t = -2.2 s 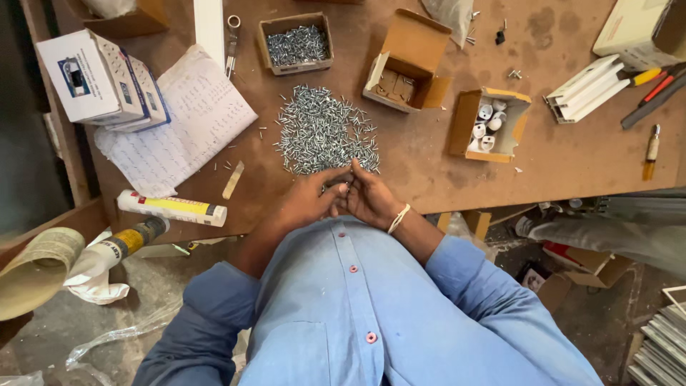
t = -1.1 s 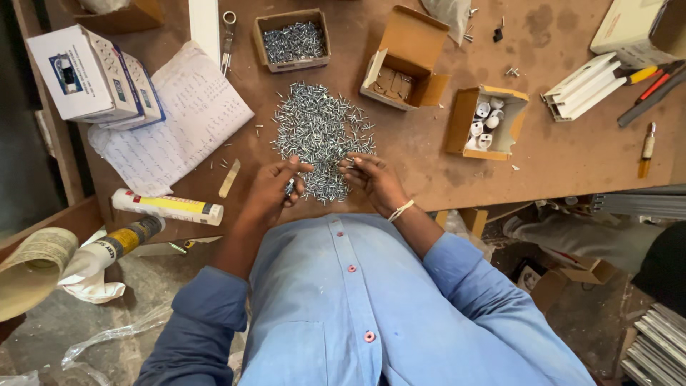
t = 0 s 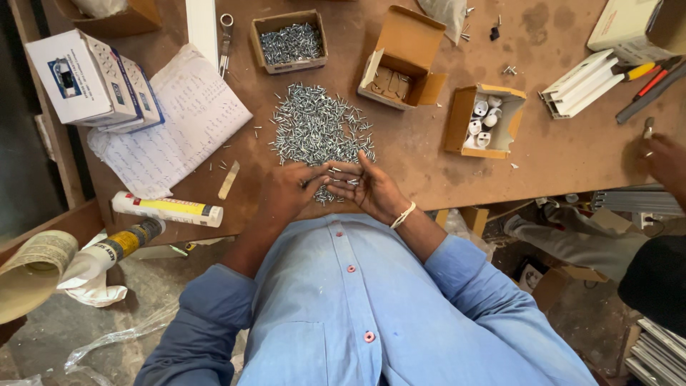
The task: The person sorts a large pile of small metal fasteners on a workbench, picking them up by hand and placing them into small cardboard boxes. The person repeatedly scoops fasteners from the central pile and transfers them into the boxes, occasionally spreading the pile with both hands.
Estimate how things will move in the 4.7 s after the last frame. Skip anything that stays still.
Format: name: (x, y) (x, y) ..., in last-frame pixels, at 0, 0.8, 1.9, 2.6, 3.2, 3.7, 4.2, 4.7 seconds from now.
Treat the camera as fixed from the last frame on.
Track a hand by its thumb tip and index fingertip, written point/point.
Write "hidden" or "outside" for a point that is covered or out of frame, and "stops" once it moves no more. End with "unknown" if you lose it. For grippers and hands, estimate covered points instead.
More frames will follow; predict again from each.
handful of small silver screws: (337, 178) (338, 189) (319, 192) (341, 187) (325, 188) (319, 191) (331, 194) (333, 193)
left hand: (326, 179)/(324, 167) (322, 191)/(317, 184) (328, 193)/(328, 186) (342, 192)/(343, 176) (337, 189)/(336, 182) (308, 173)/(327, 173) (334, 187)/(339, 183) (332, 182)/(336, 185)
right hand: (365, 150)/(328, 164) (359, 155)/(324, 174) (379, 135)/(367, 144) (349, 159)/(321, 179) (340, 164)/(322, 182) (341, 163)/(316, 176) (341, 164)/(311, 184) (343, 163)/(325, 188)

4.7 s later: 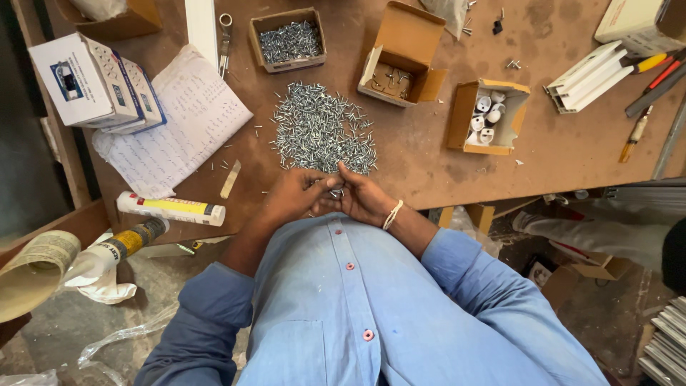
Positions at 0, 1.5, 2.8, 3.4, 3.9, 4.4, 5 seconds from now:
large pile of small silver screws: (320, 130) (320, 130) (320, 130) (320, 130) (322, 143) (321, 145) (320, 137)
left hand: (332, 181)/(336, 184) (338, 168)/(335, 193) (296, 163)/(290, 146) (296, 181)/(286, 154) (286, 180)/(272, 157) (279, 176)/(269, 148) (281, 175)/(271, 149)
right hand: (343, 161)/(325, 187) (348, 162)/(337, 177) (347, 128)/(337, 138) (313, 226)/(317, 188) (299, 169)/(311, 130) (299, 168)/(307, 126) (304, 171)/(316, 127)

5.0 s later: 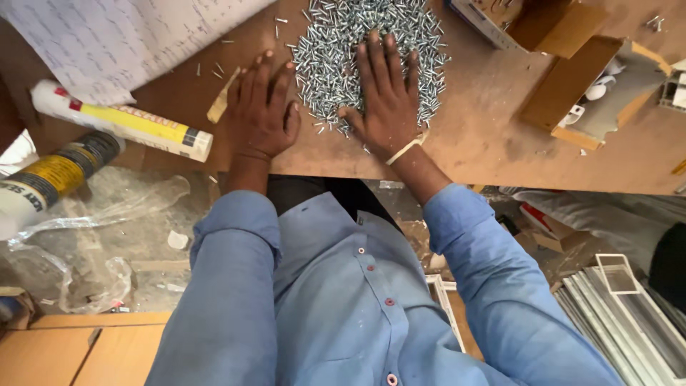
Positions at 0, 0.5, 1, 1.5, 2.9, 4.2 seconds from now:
large pile of small silver screws: (368, 61) (367, 73) (368, 71) (368, 70) (358, 90) (358, 90)
left hand: (295, 101)/(289, 59) (295, 102)/(289, 63) (293, 103)/(290, 64) (294, 102)/(290, 65) (283, 101)/(278, 67) (283, 101)/(277, 68)
right hand: (333, 106)/(362, 42) (331, 98)/(353, 41) (313, 85)/(340, 27) (321, 77)/(346, 22) (424, 113)/(432, 104) (411, 127)/(415, 122)

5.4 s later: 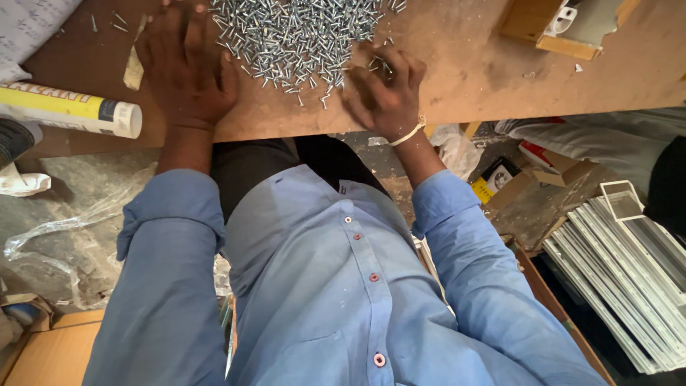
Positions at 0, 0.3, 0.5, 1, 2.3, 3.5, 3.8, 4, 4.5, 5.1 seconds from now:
small bunch of silver screws: hidden hidden hidden hidden hidden hidden hidden hidden (368, 47) (372, 63)
left hand: (221, 56)/(196, 12) (219, 56)/(195, 11) (218, 55)/(196, 11) (219, 57)/(195, 14) (219, 59)/(196, 15) (219, 57)/(196, 10) (218, 52)/(194, 10) (226, 49)/(202, 8) (228, 50)/(208, 9) (312, 41)/(295, 8)
right hand: (350, 91)/(358, 73) (343, 95)/(350, 72) (348, 92)/(350, 70) (343, 88)/(353, 75) (341, 82)/(359, 37) (362, 73)/(376, 37) (388, 62)/(407, 31) (382, 63)/(414, 17) (349, 85)/(391, 14) (331, 61)/(330, 45)

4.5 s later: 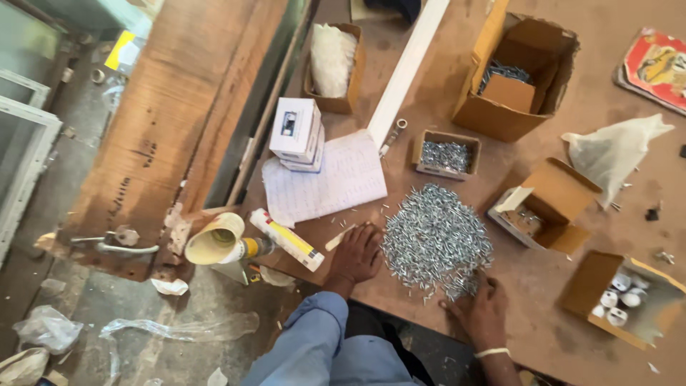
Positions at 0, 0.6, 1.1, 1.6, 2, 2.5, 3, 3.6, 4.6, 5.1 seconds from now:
small bunch of silver screws: (462, 283) (463, 291) (465, 299) (404, 341) (410, 344) (395, 344) (386, 342) hidden hidden hidden
left hand: (379, 252)/(381, 232) (426, 267)/(422, 247) (425, 292)/(438, 298) (417, 309)/(437, 318) (416, 319)/(434, 331) (407, 332)/(411, 353) (396, 338)/(414, 342) (457, 364)/(452, 341) (371, 262)/(369, 252) (369, 262)/(369, 253)
right hand: (443, 302)/(481, 270) (438, 278)/(440, 270) (450, 303)/(456, 290) (420, 353)/(411, 342) (423, 362)/(414, 344) (592, 281)/(607, 275) (553, 261)/(559, 255) (445, 321)/(427, 316) unknown

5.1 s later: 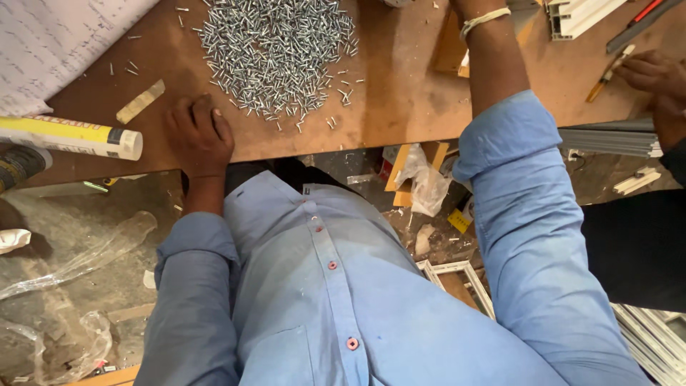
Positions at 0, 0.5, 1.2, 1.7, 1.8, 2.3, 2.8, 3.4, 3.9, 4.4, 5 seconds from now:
small bunch of silver screws: hidden hidden hidden hidden hidden (382, 98) (381, 98) (369, 90) hidden hidden hidden

